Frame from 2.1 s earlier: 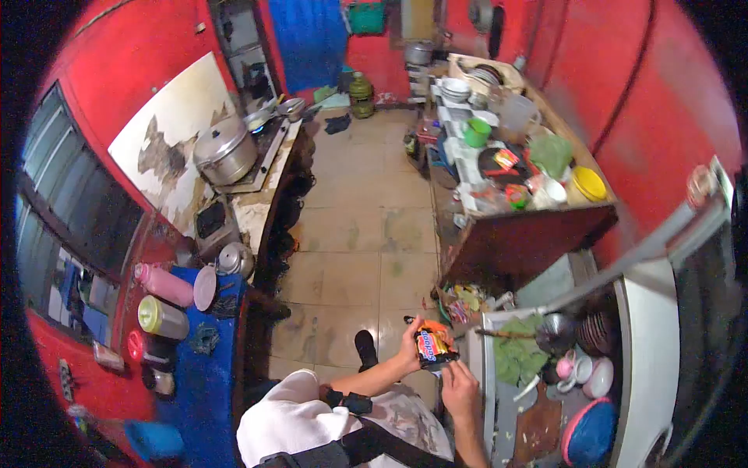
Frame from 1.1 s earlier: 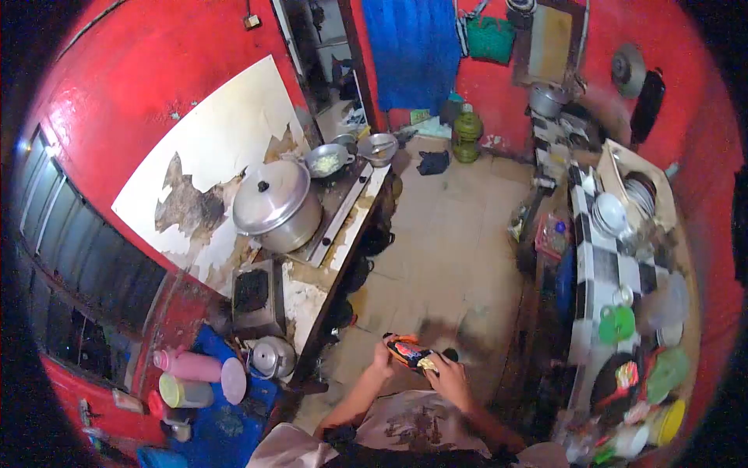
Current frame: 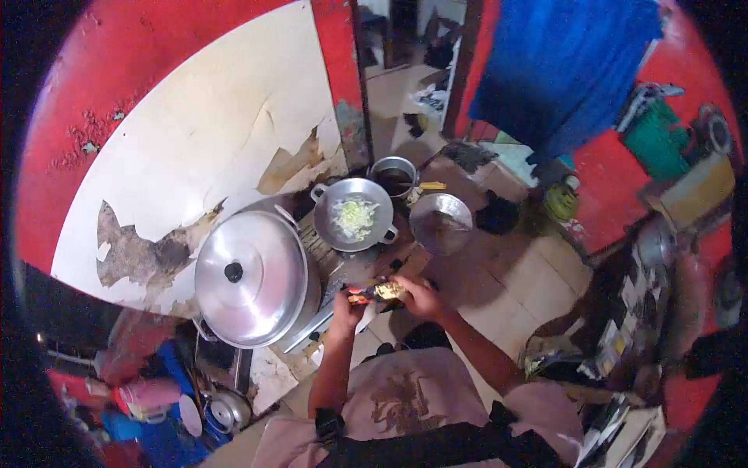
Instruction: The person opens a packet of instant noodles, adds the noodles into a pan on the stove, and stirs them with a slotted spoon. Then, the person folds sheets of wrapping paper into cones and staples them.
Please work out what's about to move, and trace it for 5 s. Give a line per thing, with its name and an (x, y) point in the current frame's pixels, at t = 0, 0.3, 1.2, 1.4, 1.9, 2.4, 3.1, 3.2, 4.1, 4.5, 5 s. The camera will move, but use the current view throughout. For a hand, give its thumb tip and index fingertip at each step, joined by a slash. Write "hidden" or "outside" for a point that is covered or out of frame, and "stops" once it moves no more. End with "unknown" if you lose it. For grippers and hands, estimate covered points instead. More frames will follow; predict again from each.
black and orange instant noodle packet: (363, 294) (339, 244) (344, 202) (349, 199) (355, 178) (352, 205) (356, 275) (353, 300) (271, 443) outside outside
block of instant noodles: (388, 290) (355, 226) (357, 214) (357, 214) (357, 214) (357, 214) (357, 214) (357, 214) hidden hidden hidden
left hand: (348, 282)/(359, 280) (325, 246)/(331, 235) (347, 198)/(325, 204) (362, 194)/(337, 192) (368, 187)/(339, 177) (338, 219)/(340, 220) (389, 419)/(376, 417) (394, 450)/(389, 448) outside outside outside
right hand: (399, 293)/(393, 275) (368, 221)/(362, 208) (401, 207)/(400, 200) (422, 215)/(421, 209) (427, 215)/(424, 211) (417, 228)/(413, 216) (357, 277)/(353, 267) (359, 307)/(357, 295) (277, 449)/(274, 443) outside outside

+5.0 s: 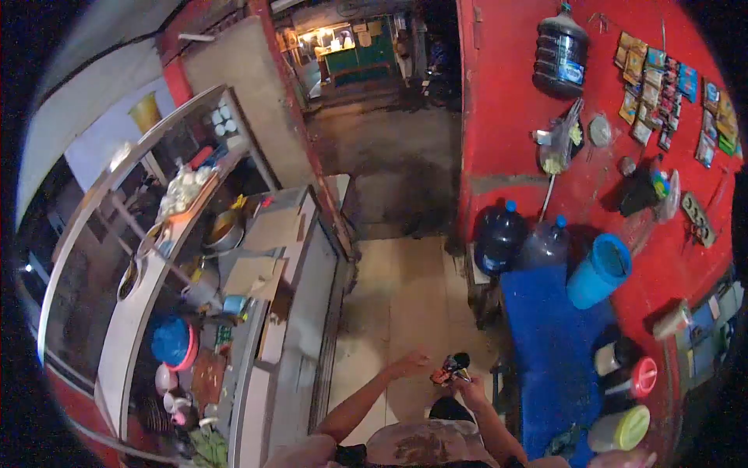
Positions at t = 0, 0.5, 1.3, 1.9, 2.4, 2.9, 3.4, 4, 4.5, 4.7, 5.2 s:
black and orange instant noodle packet: (450, 373) (494, 257) hidden hidden hidden hidden hidden hidden hidden hidden hidden
metal slotted spoon with wooden handle: (189, 453) (189, 453) (189, 453) (189, 453) (189, 453) (189, 453) (189, 453) (189, 451) outside hidden hidden
left hand: (428, 365)/(430, 354) (493, 249)/(492, 248) (560, 151)/(559, 151) (577, 162)/(577, 149) (374, 401)/(367, 416) outside outside outside outside outside unknown
right hand: (456, 377)/(456, 380) (495, 265)/(499, 260) (437, 331)/(434, 335) (420, 327)/(416, 331) (378, 408)/(388, 410) outside outside (212, 465)/(209, 457) outside unknown

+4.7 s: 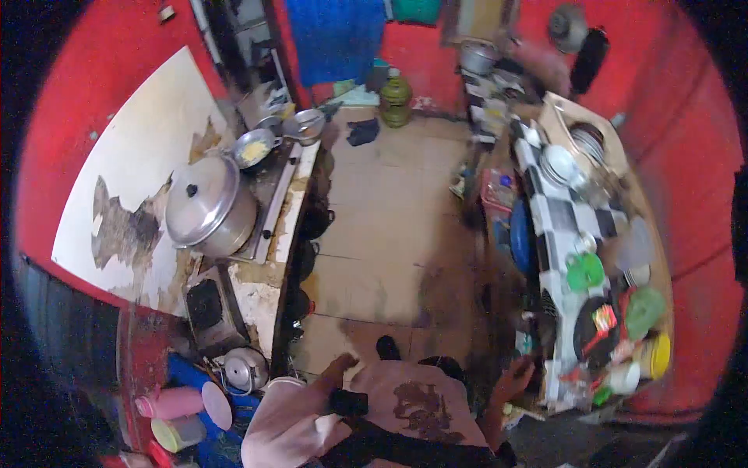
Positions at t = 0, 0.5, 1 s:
metal slotted spoon with wooden handle: (551, 392) (414, 167) (288, 122)
left hand: (358, 358)/(357, 356) (335, 279)/(334, 281) (323, 262)/(325, 267)
right hand: (520, 364)/(525, 362) (422, 188)/(426, 185) (311, 127)/(309, 125)

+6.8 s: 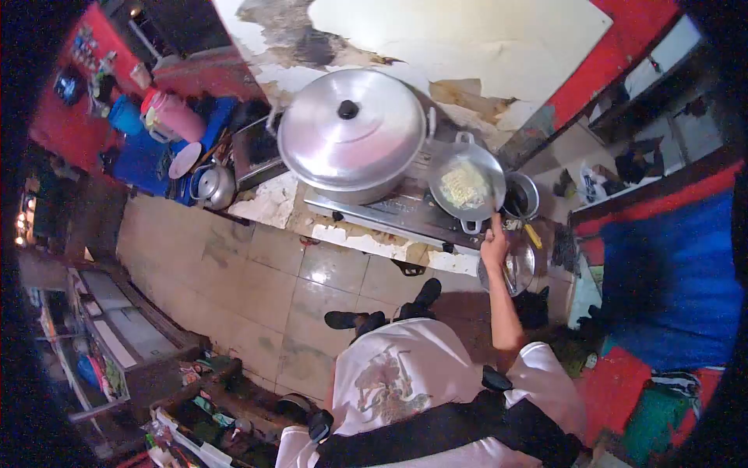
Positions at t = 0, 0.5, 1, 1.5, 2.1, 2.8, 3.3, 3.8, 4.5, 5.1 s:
metal slotted spoon with wooden handle: (497, 199) (481, 154) (191, 206) (151, 163) (124, 266) hidden hidden hidden hidden hidden
right hand: (489, 236)/(493, 217) (423, 183)/(421, 188) (219, 232)/(227, 231) (164, 184)/(167, 178) (120, 258)/(123, 255) (70, 301)/(68, 302) (72, 290)/(72, 291) (69, 289)/(70, 289) (66, 289)/(68, 290) (73, 293)/(74, 294)

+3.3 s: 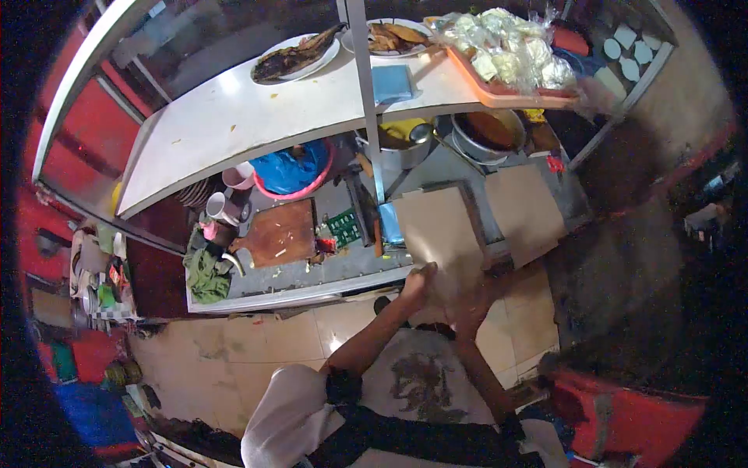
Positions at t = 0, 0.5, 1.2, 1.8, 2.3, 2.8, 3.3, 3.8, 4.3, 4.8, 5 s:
brown wrapping paper sheet: (442, 240) (446, 249) (403, 265) (400, 254) (309, 295) (345, 257) (324, 236) stops
small metal stapler: hidden hidden hidden hidden (385, 260) (398, 282) (486, 230) (497, 234) stops
left hand: (431, 263)/(439, 269) (439, 264)/(457, 260) (465, 278)/(458, 274) (428, 306)/(425, 303) (364, 316)/(366, 323) (383, 287)/(384, 288) (338, 268)/(332, 267) (433, 281)/(436, 281) (434, 275)/(432, 274) (439, 275)/(436, 278) (434, 274)/(429, 276)
right hand: (454, 298)/(456, 293) (484, 276)/(485, 273) (481, 284)/(476, 280) (432, 306)/(433, 302) (385, 271)/(383, 249) (388, 285)/(392, 276) (478, 236)/(488, 222) (456, 277)/(451, 266) (459, 275)/(455, 266) (450, 291)/(444, 273) (452, 285)/(454, 269)

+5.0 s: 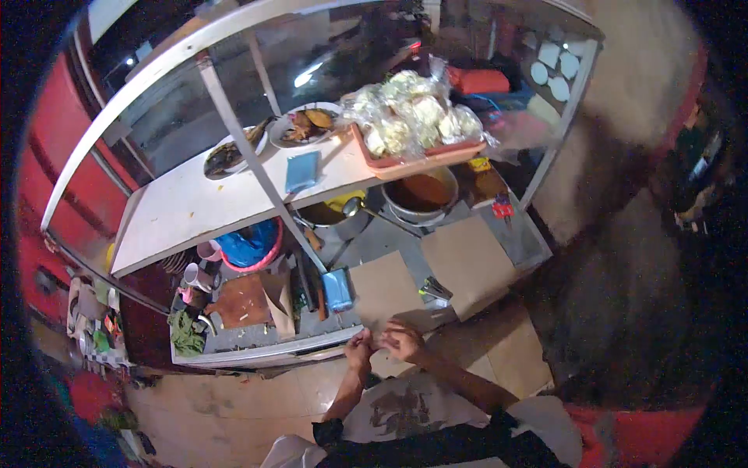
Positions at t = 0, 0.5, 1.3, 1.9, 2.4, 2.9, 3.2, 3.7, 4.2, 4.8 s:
brown wrapping paper sheet: (387, 294) (385, 302) (383, 297) (377, 300) (374, 298) (353, 294) (381, 293) (342, 309) (346, 306) (280, 283)
small metal stapler: (436, 291) (436, 291) (436, 291) (436, 291) (436, 291) (436, 291) (436, 291) (436, 291) (393, 331) (417, 282)
left hand: (371, 334)/(367, 335) (361, 339)/(359, 341) (373, 326)/(366, 333) (363, 325)/(376, 320) (365, 314)/(387, 309) (393, 323)/(386, 319) (404, 334)/(400, 335) (381, 343)/(379, 343) (372, 334)/(368, 330) (290, 313)/(282, 309)
right hand: (385, 343)/(386, 329) (410, 331)/(416, 324) (418, 317)/(426, 311) (430, 314)/(433, 312) (392, 352)/(391, 334) (399, 335)/(399, 330) (402, 340)/(404, 341) (421, 297)/(428, 284) (380, 337)/(387, 325) (408, 305)/(411, 290)

